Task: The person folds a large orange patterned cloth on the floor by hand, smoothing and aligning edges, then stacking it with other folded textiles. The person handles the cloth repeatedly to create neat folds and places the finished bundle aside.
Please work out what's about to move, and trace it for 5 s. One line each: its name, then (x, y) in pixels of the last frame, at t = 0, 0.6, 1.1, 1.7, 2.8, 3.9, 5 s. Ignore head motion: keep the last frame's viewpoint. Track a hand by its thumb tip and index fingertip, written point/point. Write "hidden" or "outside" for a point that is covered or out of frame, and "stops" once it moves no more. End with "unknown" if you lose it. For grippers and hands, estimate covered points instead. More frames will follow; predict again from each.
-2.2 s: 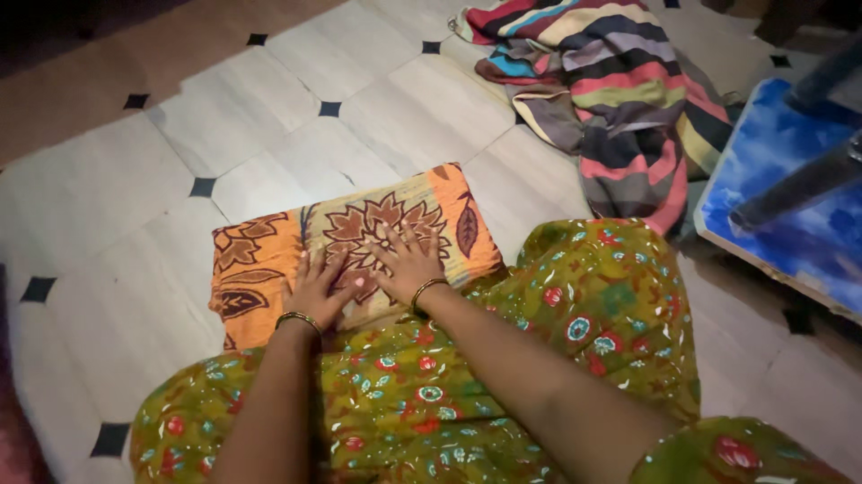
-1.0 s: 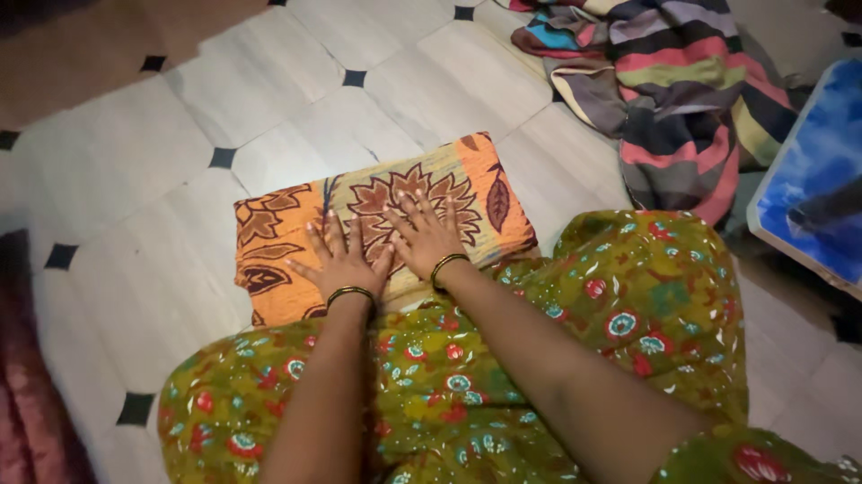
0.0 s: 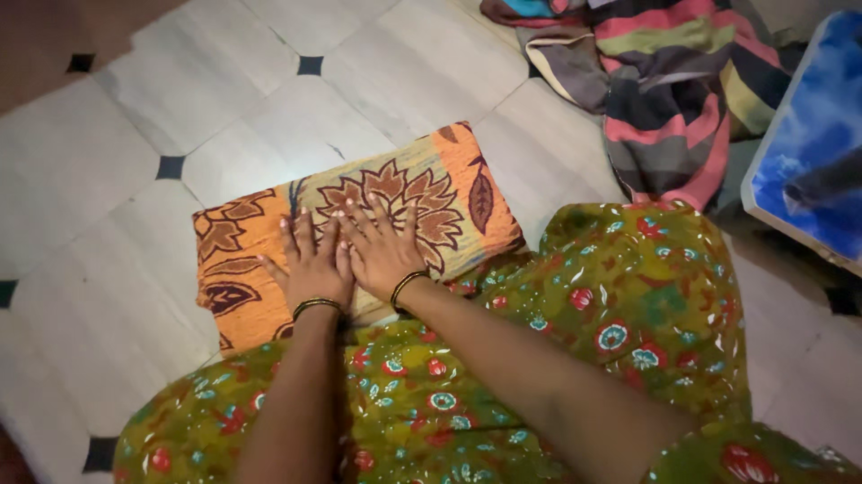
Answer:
orange floral patterned cloth: (356, 237) (356, 237) (356, 237) (356, 237) (356, 237) (379, 214) (401, 200)
left hand: (345, 245)/(333, 218) (341, 237)/(334, 221) (334, 224)/(330, 218) (336, 223)/(327, 218) (198, 240)/(147, 249) (336, 246)/(309, 208) (343, 242)/(330, 205)

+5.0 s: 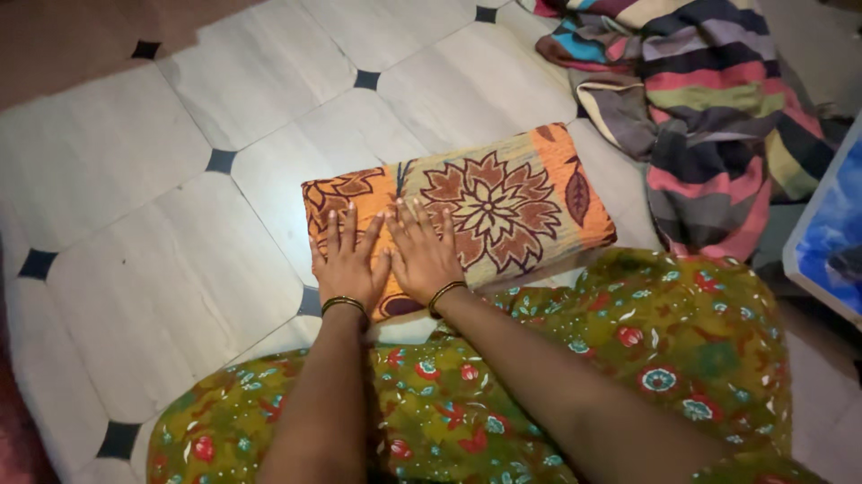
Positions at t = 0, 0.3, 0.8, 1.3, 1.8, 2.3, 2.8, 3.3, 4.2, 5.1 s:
orange floral patterned cloth: (455, 221) (452, 235) (452, 235) (452, 235) (459, 237) (443, 240) (444, 261) (431, 251) stops
left hand: (387, 252)/(381, 214) (388, 267)/(375, 230) (383, 238)/(377, 208) (389, 240)/(372, 203) (399, 232)/(380, 196) (427, 243)/(413, 204) (423, 248)/(403, 209) (435, 247)/(417, 196) (457, 247)/(427, 189) (456, 238)/(429, 188)
right hand: (392, 252)/(391, 214) (389, 264)/(385, 223) (396, 246)/(388, 220) (384, 221)/(384, 181) (434, 215)/(433, 168) (418, 211)/(424, 167) (427, 244)/(421, 196) (436, 204)/(453, 171) (426, 220)/(422, 176) (454, 182)/(466, 155)

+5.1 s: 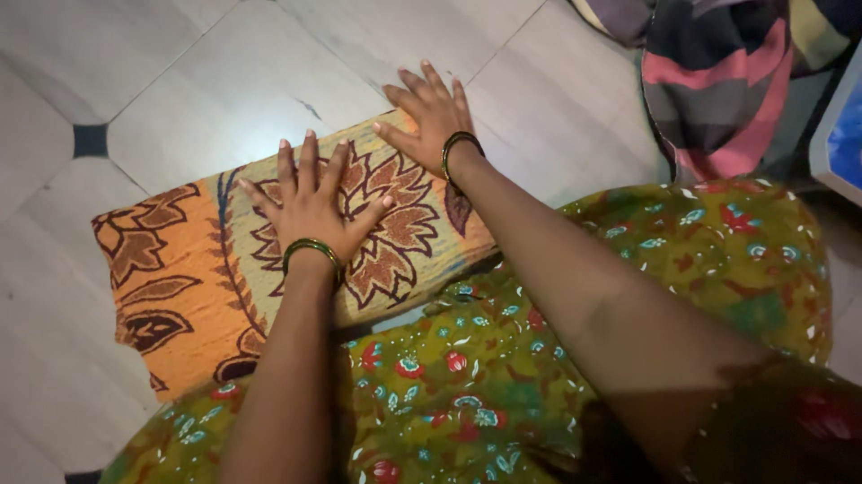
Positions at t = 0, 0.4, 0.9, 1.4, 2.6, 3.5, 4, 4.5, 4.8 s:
orange floral patterned cloth: (302, 250) (302, 250) (302, 250) (302, 250) (302, 250) (343, 306) (359, 317) (339, 247) (289, 223)
left hand: (389, 203)/(344, 143) (376, 202)/(328, 145) (366, 198)/(341, 148) (370, 201)/(346, 154) (399, 294)/(350, 221) (321, 297)/(329, 246) (392, 306)/(378, 238) (416, 187)/(395, 178) (291, 121)/(289, 128)
right hand: (378, 128)/(390, 87) (377, 153)/(376, 111) (372, 182)/(365, 130) (370, 194)/(357, 144) (387, 236)/(368, 168) (461, 232)/(410, 186) (394, 216)/(312, 128) (399, 181)/(364, 149) (335, 119)/(353, 101)

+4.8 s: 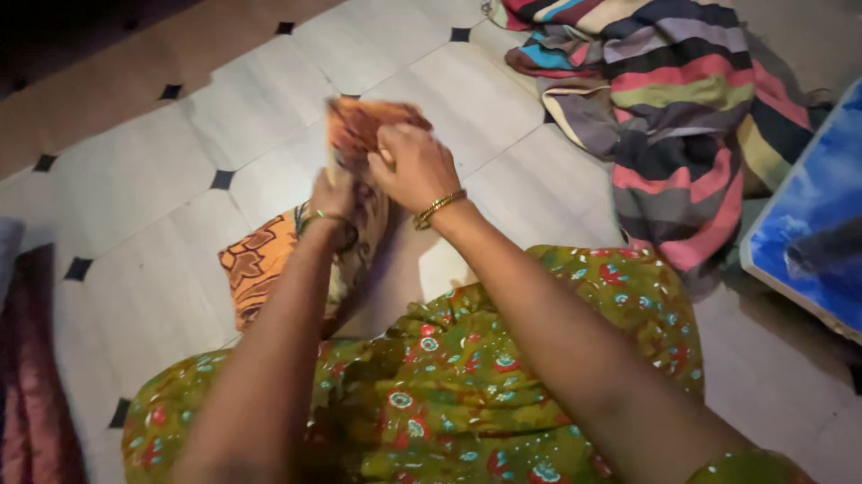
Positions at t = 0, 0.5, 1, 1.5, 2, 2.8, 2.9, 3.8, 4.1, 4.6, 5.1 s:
orange floral patterned cloth: (330, 215) (267, 62) (342, 210) (352, 245) (364, 246) stops
left hand: (352, 171)/(350, 176) (183, 56)/(202, 33) (231, 283)/(227, 284) (278, 299)/(262, 295) (339, 286)/(320, 245) (351, 267)/(325, 229) (353, 270)/(325, 231) (333, 256)/(308, 225) (336, 254)/(309, 223) (329, 231)/(310, 204) (329, 234)/(311, 208)
right hand: (376, 168)/(390, 160) (415, 155)/(391, 94) (426, 257)/(399, 240) (432, 284)/(439, 266) (404, 282)/(377, 242) (364, 266)/(355, 229) (364, 267)/(356, 229) (347, 282)/(341, 242) (345, 281)/(338, 242) (340, 277)/(337, 235) (339, 275)/(337, 236)

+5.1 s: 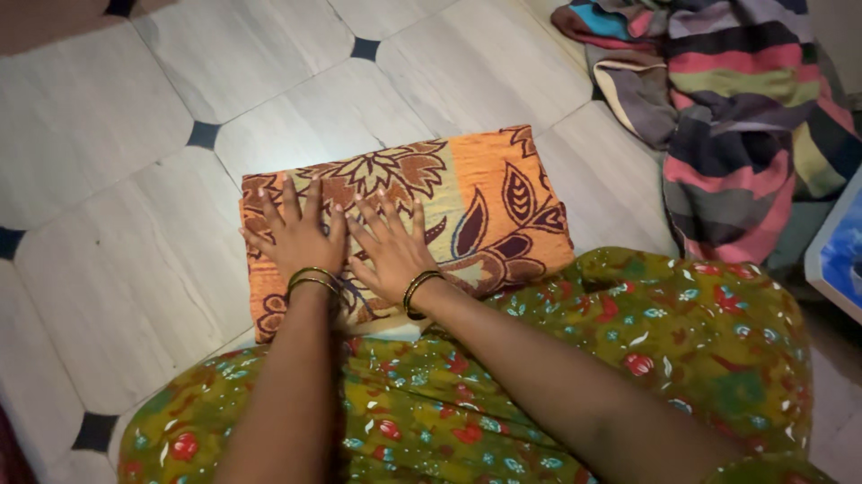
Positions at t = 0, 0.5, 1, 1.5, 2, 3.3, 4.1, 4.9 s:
right hand: (352, 263)/(351, 215) (354, 264)/(352, 217) (353, 263)/(353, 217) (352, 264)/(350, 216) (351, 264)/(351, 217) (402, 189)/(406, 149) (401, 202)/(411, 154) (439, 160)/(452, 127)

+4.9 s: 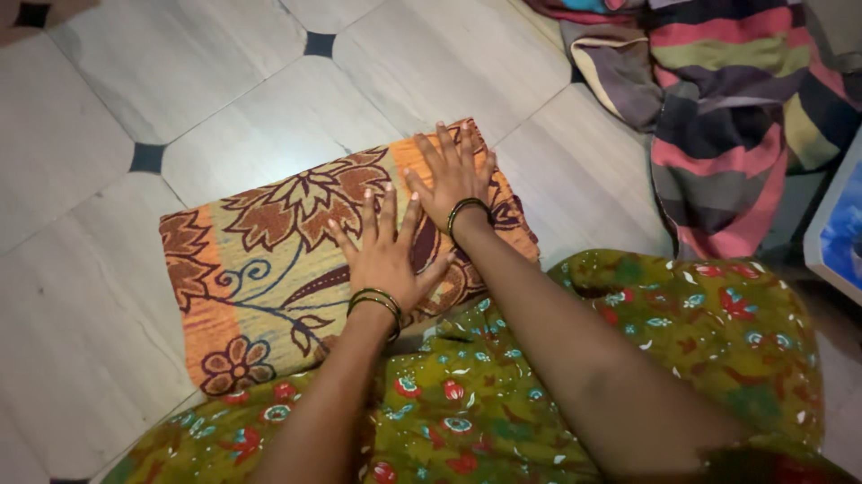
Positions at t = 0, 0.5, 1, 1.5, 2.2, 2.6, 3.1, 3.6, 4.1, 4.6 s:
orange floral patterned cloth: (345, 255) (345, 255) (345, 255) (328, 287) (324, 297) (314, 271) (311, 250) (310, 230) (285, 200) (325, 258)
left hand: (455, 262)/(414, 191) (451, 305)/(411, 233) (451, 330)/(406, 250) (409, 343)/(376, 258) (363, 348)/(338, 288) (368, 322)/(340, 267) (373, 303)/(347, 274) (319, 248)/(310, 168) (315, 243)/(303, 175) (365, 319)/(325, 204)
right hand: (409, 175)/(421, 136) (424, 245)/(420, 204) (422, 230)/(421, 195) (410, 241)/(415, 195) (378, 331)/(379, 316) (422, 224)/(447, 214) (430, 177)/(425, 173) (402, 186)/(399, 187) (347, 237)/(336, 213) (478, 153)/(413, 140)

